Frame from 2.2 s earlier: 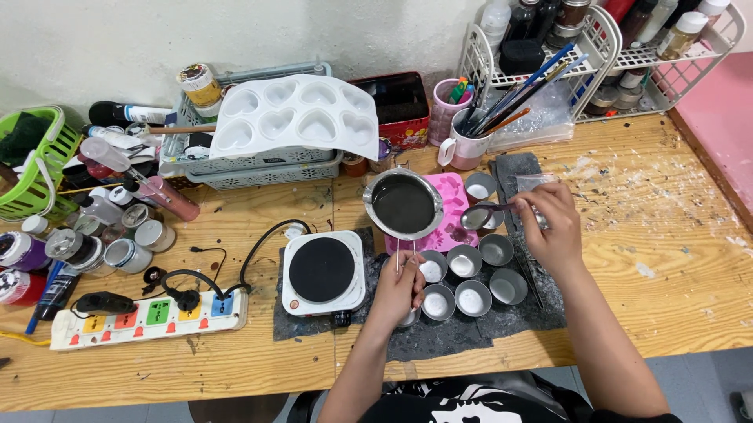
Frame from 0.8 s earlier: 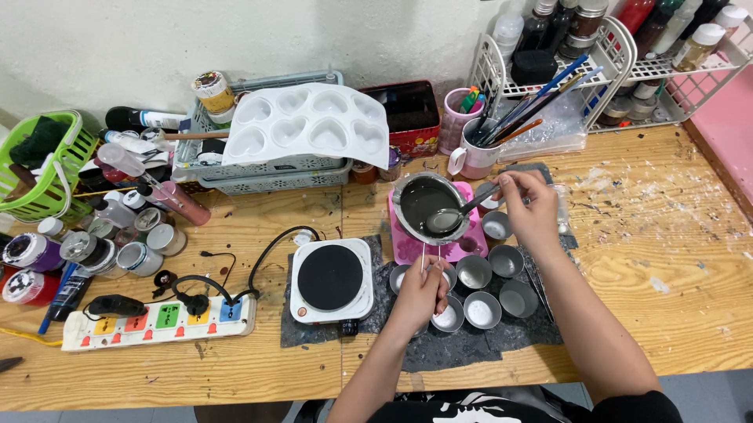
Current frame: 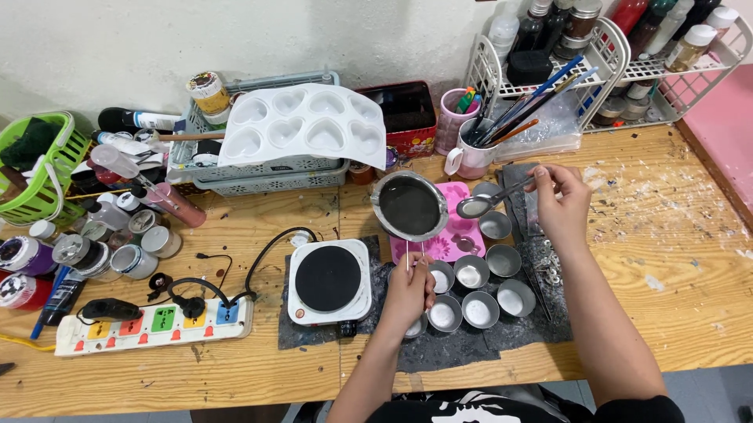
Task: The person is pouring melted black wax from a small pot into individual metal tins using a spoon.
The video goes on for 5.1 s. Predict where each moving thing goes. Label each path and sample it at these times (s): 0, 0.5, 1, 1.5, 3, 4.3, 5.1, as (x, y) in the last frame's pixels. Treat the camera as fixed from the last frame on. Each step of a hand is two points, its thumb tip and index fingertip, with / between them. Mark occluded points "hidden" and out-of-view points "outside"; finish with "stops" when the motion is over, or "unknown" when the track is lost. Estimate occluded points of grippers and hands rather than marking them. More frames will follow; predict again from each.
metal spoon: (504, 194) (503, 191) (484, 185) (464, 202) (495, 178) (494, 178) (498, 172)
right hand: (539, 170)/(532, 173) (521, 180)/(518, 178) (519, 174)/(514, 173) (493, 181)/(488, 181) (531, 168)/(524, 166) (530, 156)/(523, 159) (518, 165)/(515, 163)

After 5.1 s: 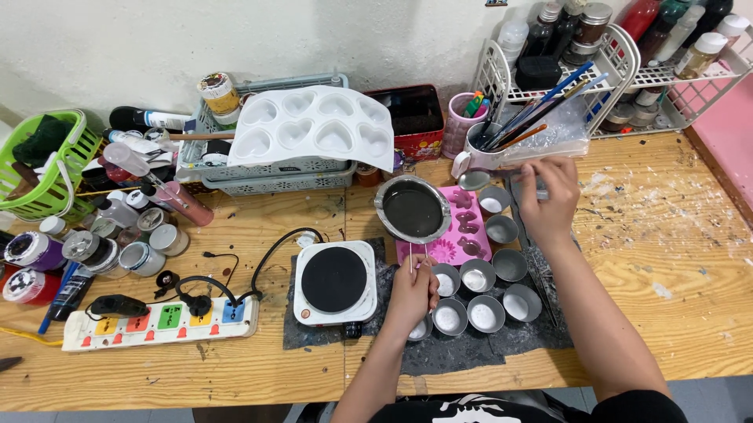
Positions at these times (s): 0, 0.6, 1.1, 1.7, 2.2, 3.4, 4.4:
metal spoon: (504, 175) (463, 199) (496, 182) (502, 177) (454, 196) (439, 187) (439, 187)
thin metal craft tool: (541, 294) (541, 294) (541, 294) (541, 294) (541, 294) hidden (478, 212)
right hand: (525, 168)/(521, 167) (491, 179)/(486, 178) (532, 159)/(524, 161) (515, 173)/(513, 169) (480, 182)/(471, 177) (553, 287)/(564, 288) (507, 217)/(486, 206)

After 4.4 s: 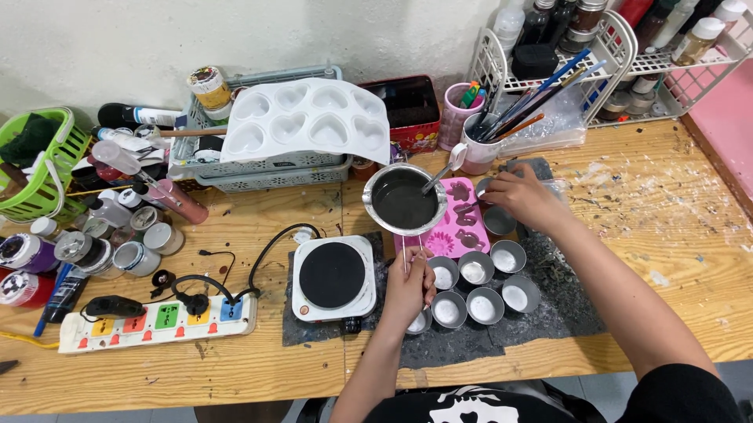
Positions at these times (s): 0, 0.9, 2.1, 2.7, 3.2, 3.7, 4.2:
small steel melting pot with wire handle: (405, 200) (403, 202) (407, 214) (368, 264) (389, 256) (415, 241) (416, 233)
metal spoon: (435, 179) (435, 179) (435, 179) (435, 179) (435, 179) (444, 220) (456, 211)
thin metal craft tool: (475, 204) (474, 201) (539, 240) (558, 281) hidden hidden hidden
left hand: (422, 252)/(431, 258) (421, 254)/(430, 259) (422, 274)/(433, 278) (385, 333)/(396, 337) (403, 322)/(414, 329) (425, 305)/(435, 310) (429, 293)/(438, 299)
right hand: (504, 209)/(483, 198) (501, 210)/(480, 197) (544, 241)/(540, 229) (557, 262)/(561, 253) (461, 238)/(455, 208) (471, 205)/(460, 208) (492, 188)/(480, 192)

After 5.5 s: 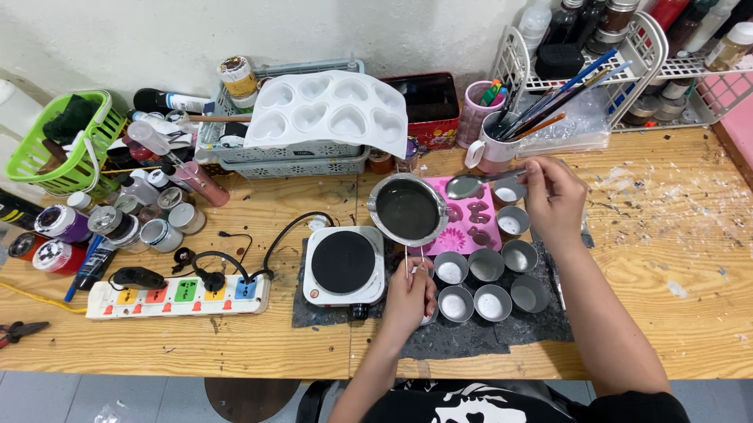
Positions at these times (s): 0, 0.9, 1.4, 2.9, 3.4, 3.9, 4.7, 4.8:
small steel melting pot with wire handle: (408, 210) (410, 214) (397, 211) (418, 234) (397, 226) (403, 228) (417, 231) (415, 231)
metal spoon: (495, 177) (476, 194) (489, 193) (470, 229) (496, 225) (495, 223) (468, 225) (476, 222)
left hand: (425, 264)/(433, 269) (427, 268)/(436, 271) (419, 266)/(426, 268) (433, 294)/(440, 296) (417, 285)/(424, 285) (422, 288)/(430, 289) (433, 292)/(440, 295) (430, 291)/(437, 294)
right hand: (527, 165)/(519, 164) (516, 164)/(505, 168) (511, 174)/(507, 174) (503, 192)/(496, 194) (525, 194)/(517, 195) (514, 204)/(510, 202) (501, 192)/(493, 193) (514, 187)/(505, 189)

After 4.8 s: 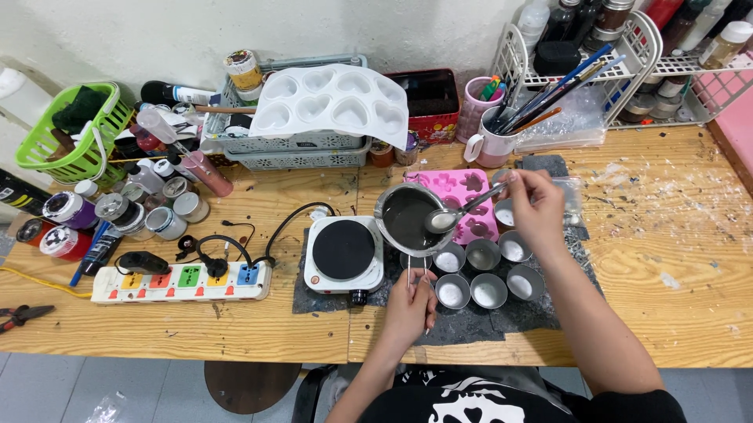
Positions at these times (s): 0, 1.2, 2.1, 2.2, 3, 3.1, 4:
metal spoon: (473, 203) (493, 182) (483, 182) (492, 177) (489, 179) (483, 184) (476, 205)
left hand: (429, 278)/(435, 281) (424, 273)/(431, 273) (430, 261)/(435, 262) (426, 261)/(431, 262) (421, 273)/(428, 275) (423, 277)/(430, 278) (422, 280)/(429, 281)
right hand: (511, 176)/(503, 178) (534, 170)/(525, 170) (525, 155)/(517, 157) (532, 152)/(523, 154) (521, 166)/(515, 165) (522, 168)/(515, 168) (518, 178)/(509, 180)

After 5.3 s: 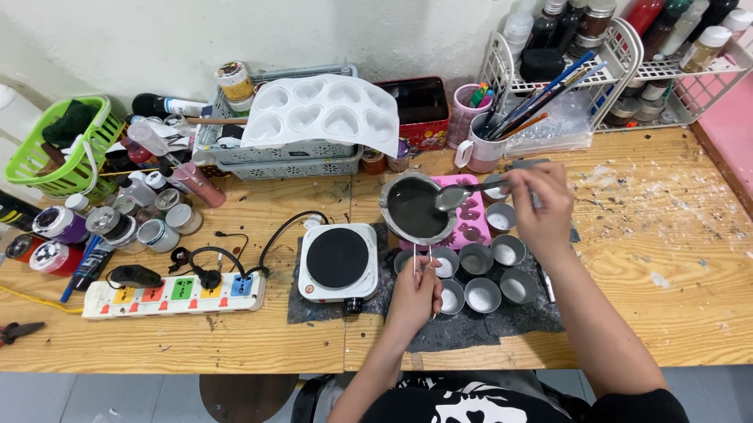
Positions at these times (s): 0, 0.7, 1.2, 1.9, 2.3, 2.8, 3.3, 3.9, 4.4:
metal spoon: (479, 187) (483, 193) (502, 186) (472, 190) (462, 201) (498, 179) (505, 184) (496, 169) (470, 174)
left hand: (433, 265)/(440, 267) (438, 264)/(444, 265) (427, 264)/(432, 266) (436, 264)/(441, 266) (437, 265)/(443, 267) (428, 263)/(433, 263) (426, 263)/(432, 264) (426, 256)/(432, 256) (433, 250)/(438, 250)
right hand: (512, 174)/(506, 173) (526, 166)/(517, 170) (528, 172)/(523, 173) (504, 181)/(500, 180) (487, 184)/(484, 181) (538, 159)/(532, 160) (535, 166)/(529, 166) (508, 172)/(505, 167) (496, 167)/(491, 164)

